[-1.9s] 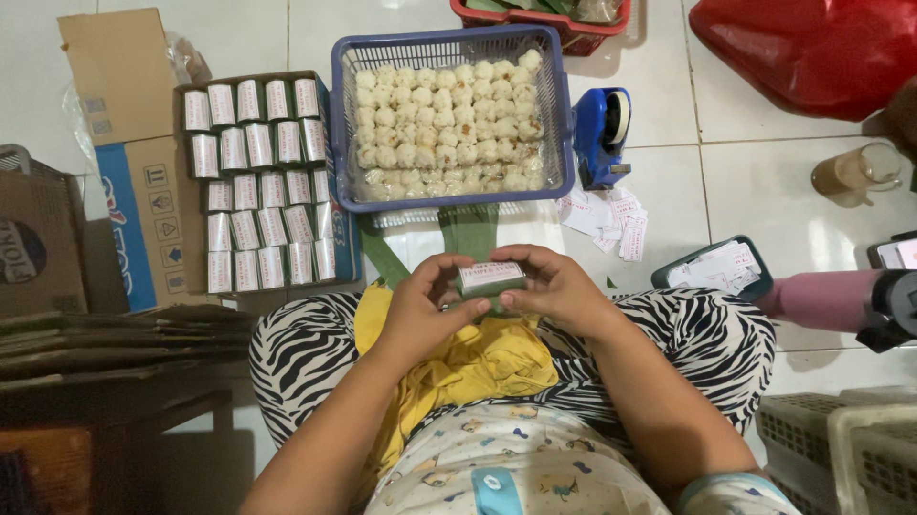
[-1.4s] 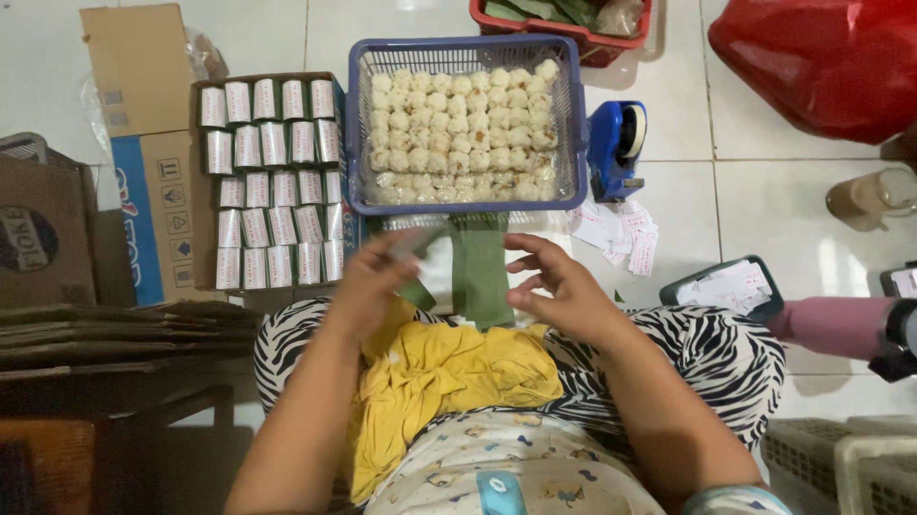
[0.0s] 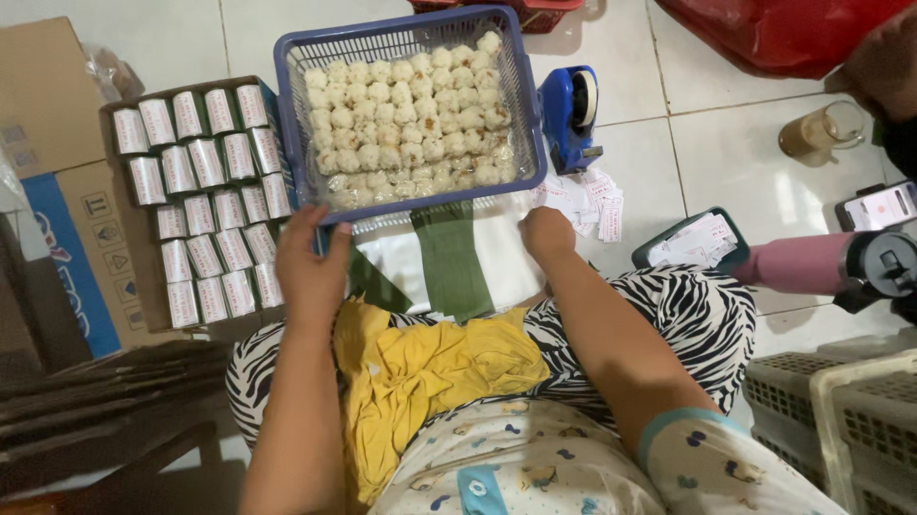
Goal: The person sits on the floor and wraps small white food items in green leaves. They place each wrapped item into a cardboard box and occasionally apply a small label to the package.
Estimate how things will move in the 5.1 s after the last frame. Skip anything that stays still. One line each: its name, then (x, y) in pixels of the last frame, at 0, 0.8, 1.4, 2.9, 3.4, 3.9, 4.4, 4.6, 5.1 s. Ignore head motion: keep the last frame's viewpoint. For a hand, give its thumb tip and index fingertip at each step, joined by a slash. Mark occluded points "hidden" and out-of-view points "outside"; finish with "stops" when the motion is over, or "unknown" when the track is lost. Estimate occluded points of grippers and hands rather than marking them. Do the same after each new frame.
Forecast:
clear plastic sheet: (510, 257) (488, 268) (428, 249) (463, 151) (448, 221) (449, 264) (453, 280) (459, 292) (465, 278)
white food ball: hidden hidden hidden (468, 158) (460, 245) (446, 264) (447, 269) (450, 270) (454, 285)
left hand: (345, 230)/(325, 211) (461, 243)/(478, 253) (417, 241)/(432, 231) (430, 245)/(442, 240) (428, 246)/(421, 230) (416, 241)/(445, 231) (414, 248)/(445, 237) (420, 245)/(452, 236) (424, 255)/(465, 247)
right hand: (519, 220)/(529, 223) (501, 223)/(495, 227) (497, 243)/(516, 226) (458, 178)/(469, 170) (462, 228)/(439, 213) (457, 255)/(463, 211) (453, 286)/(454, 263) (448, 298)/(454, 255) (502, 319)/(496, 307)

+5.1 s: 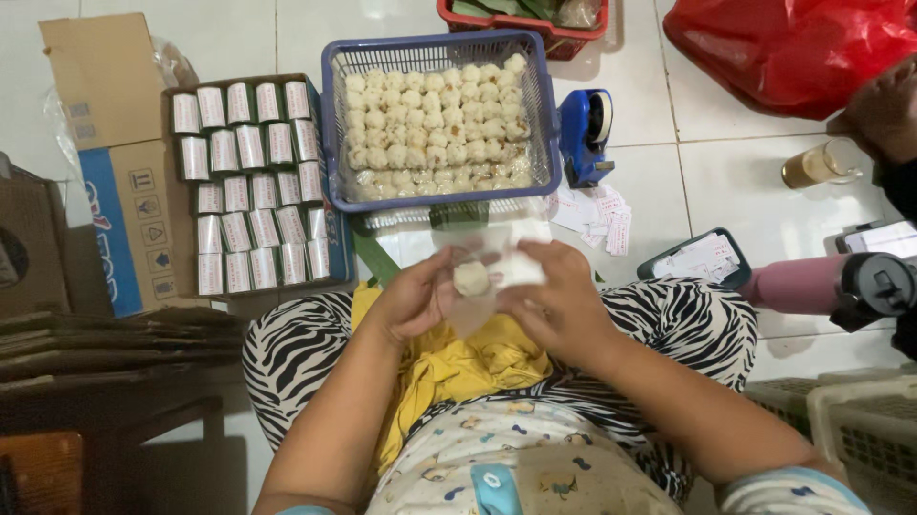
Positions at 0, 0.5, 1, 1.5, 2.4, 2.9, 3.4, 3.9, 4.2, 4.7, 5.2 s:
clear plastic sheet: (480, 275) (476, 283) (483, 277) (484, 281) (478, 279) (465, 284) (464, 278) (511, 237) (513, 238) (505, 238) (514, 237)
white food ball: (470, 278) (472, 269) (471, 260) (484, 290) hidden hidden (463, 283) (511, 233) (512, 235) (504, 238) (512, 233)
green leaf strip: (467, 234) (467, 234) (467, 234) (467, 234) (467, 234) (467, 234) (467, 234) (467, 234) (484, 250) (476, 250) (397, 249)
left hand: (445, 246)/(483, 244) (458, 254)/(481, 245) (461, 261)/(467, 207) (483, 294)/(509, 261) (492, 288)/(498, 276) (469, 275)/(482, 262) (449, 267)/(470, 255) (470, 248)/(435, 239) (453, 251)/(431, 253) (446, 252)/(448, 242) (458, 247)/(423, 243)
right hand: (514, 310)/(510, 297) (512, 316)/(497, 286) (499, 356)/(473, 319) (501, 281)/(500, 273) (495, 270)/(499, 264) (498, 287)/(487, 269) (503, 304)/(484, 274) (521, 238)/(523, 225) (524, 237)/(522, 226) (515, 240)/(512, 225) (522, 237)/(521, 222)

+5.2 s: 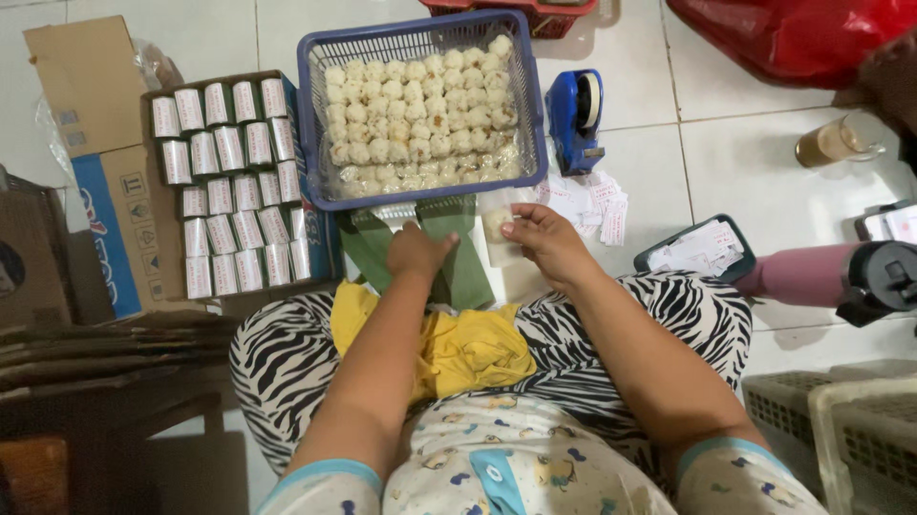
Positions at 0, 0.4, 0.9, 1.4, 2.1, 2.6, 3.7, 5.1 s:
clear plastic sheet: (500, 229) (496, 227) (459, 235) (454, 227) (465, 251) (477, 254) hidden hidden
white food ball: (499, 225) (496, 227) (461, 238) (456, 233) (466, 262) hidden hidden hidden
wide green leaf strip: (458, 257) (443, 254) (465, 255) (461, 254) (468, 272) (478, 266) (483, 281) (466, 273)
left hand: (449, 239)/(414, 235) (424, 234)/(411, 235) (424, 227)/(455, 225) (460, 240)/(463, 231) (460, 242)/(474, 235) (476, 276)/(486, 256) (476, 283)/(481, 274) (461, 292)/(462, 268)
right hand: (507, 229)/(509, 213) (503, 233)/(505, 216) (470, 245)/(473, 227) (472, 245)/(472, 231) (492, 271)/(447, 284) (475, 300)/(479, 277) (493, 279)/(487, 258) (482, 282)/(474, 266)

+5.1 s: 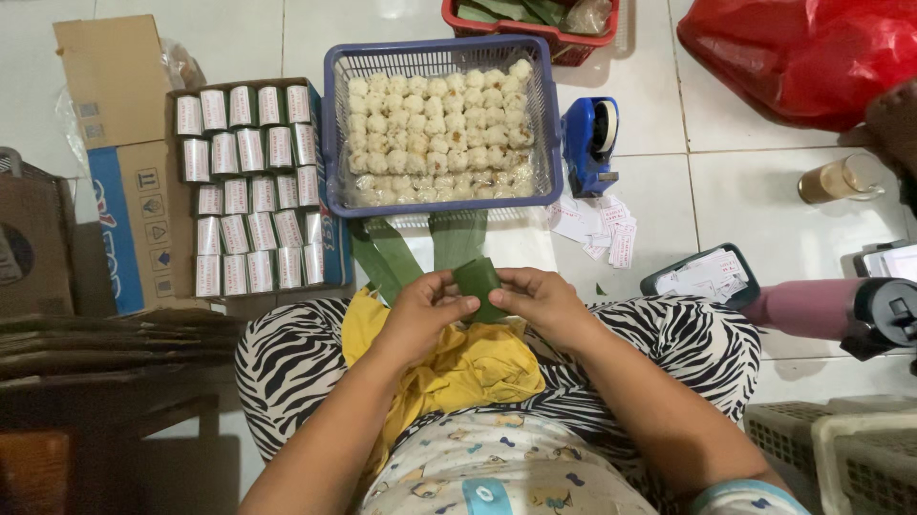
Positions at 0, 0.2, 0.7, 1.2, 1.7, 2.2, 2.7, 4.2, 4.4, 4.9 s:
wide green leaf strip: (479, 288) (486, 286) (515, 259) (504, 261) (500, 263) (478, 269) (480, 270) hidden hidden hidden
green leaf strip: (391, 256) (391, 256) (391, 256) (417, 261) (401, 273) (512, 283) (528, 307) (470, 246) stops
left hand: (473, 307)/(474, 283) (448, 296)/(453, 277) (413, 243)/(380, 238) (412, 239)/(386, 236) (396, 236)/(393, 227) (468, 285)/(461, 277) (473, 278)/(462, 255) (460, 283)/(449, 258) stops
right hand: (495, 298)/(486, 281) (499, 289)/(492, 280) (522, 262)/(519, 252) (512, 265)/(508, 255) (508, 267)/(504, 257) (489, 274)/(483, 267) (493, 280)/(480, 269) (565, 240)/(566, 223) (565, 236)/(566, 219) (580, 220)/(583, 218)

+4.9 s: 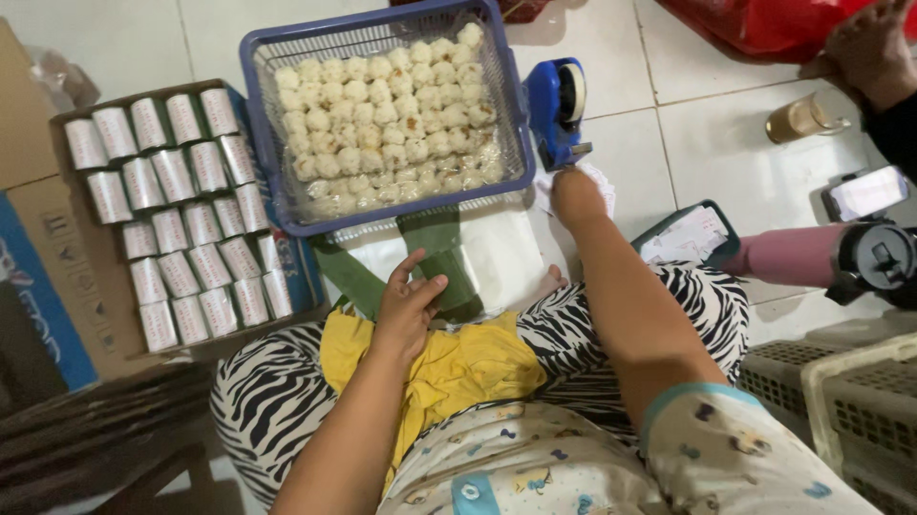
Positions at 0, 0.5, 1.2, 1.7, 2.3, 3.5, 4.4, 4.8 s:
green leaf strip: (449, 283) (448, 280) (447, 278) (449, 280) (445, 285) (464, 291) (452, 304) (452, 306)
small printed paper label: hidden (467, 264) (469, 272) (458, 278) (450, 281) (465, 291) (457, 296) hidden
left hand: (440, 282)/(423, 255) (442, 281)/(428, 248) (444, 281)/(423, 245) (447, 282)/(419, 245) (446, 282)/(419, 246) (462, 286)/(455, 269) (442, 286)/(438, 278) (440, 297)/(443, 282)
right hand: (550, 189)/(552, 186) (480, 262)/(481, 260) (479, 269)/(482, 269) (468, 278)/(468, 268) (469, 283)/(467, 276) (512, 255)/(497, 207) (464, 331)/(465, 305) (468, 320)/(455, 292)

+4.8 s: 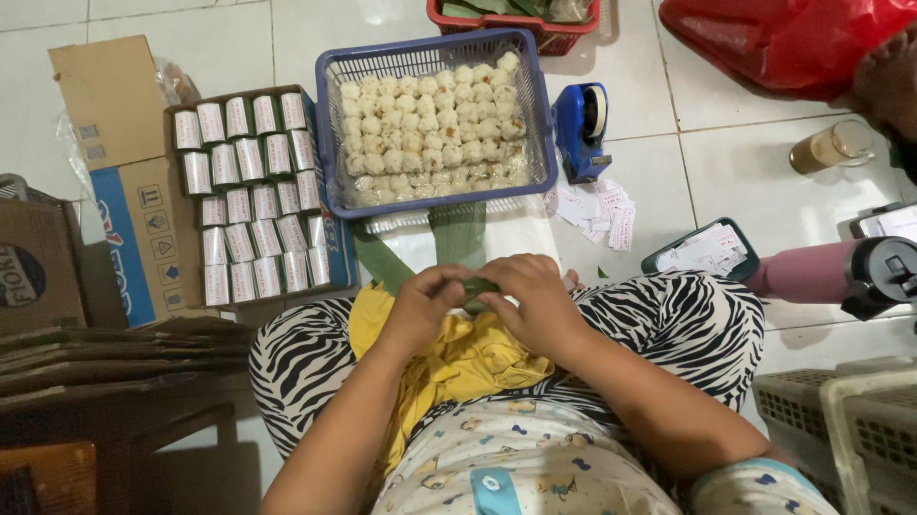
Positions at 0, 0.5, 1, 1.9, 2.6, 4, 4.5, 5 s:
green leaf strip: (474, 292) (475, 289) (472, 286) (470, 270) (480, 268) (477, 266) (473, 288) (484, 291)
small printed paper label: hidden hidden hidden hidden hidden (471, 257) (479, 269) (486, 279)
left hand: (465, 285)/(469, 274) (475, 297)/(462, 270) (470, 294)/(452, 247) (467, 277)/(448, 231) (476, 276)/(456, 230) (469, 294)/(475, 277) (472, 304)/(465, 278) (475, 316)/(466, 290)
right hand: (487, 302)/(478, 274) (532, 236)/(528, 214) (593, 153)/(593, 157) (608, 167)/(606, 169) (594, 178)/(599, 187) (501, 273)/(503, 235) (486, 300)/(480, 267) (504, 299)/(489, 277)

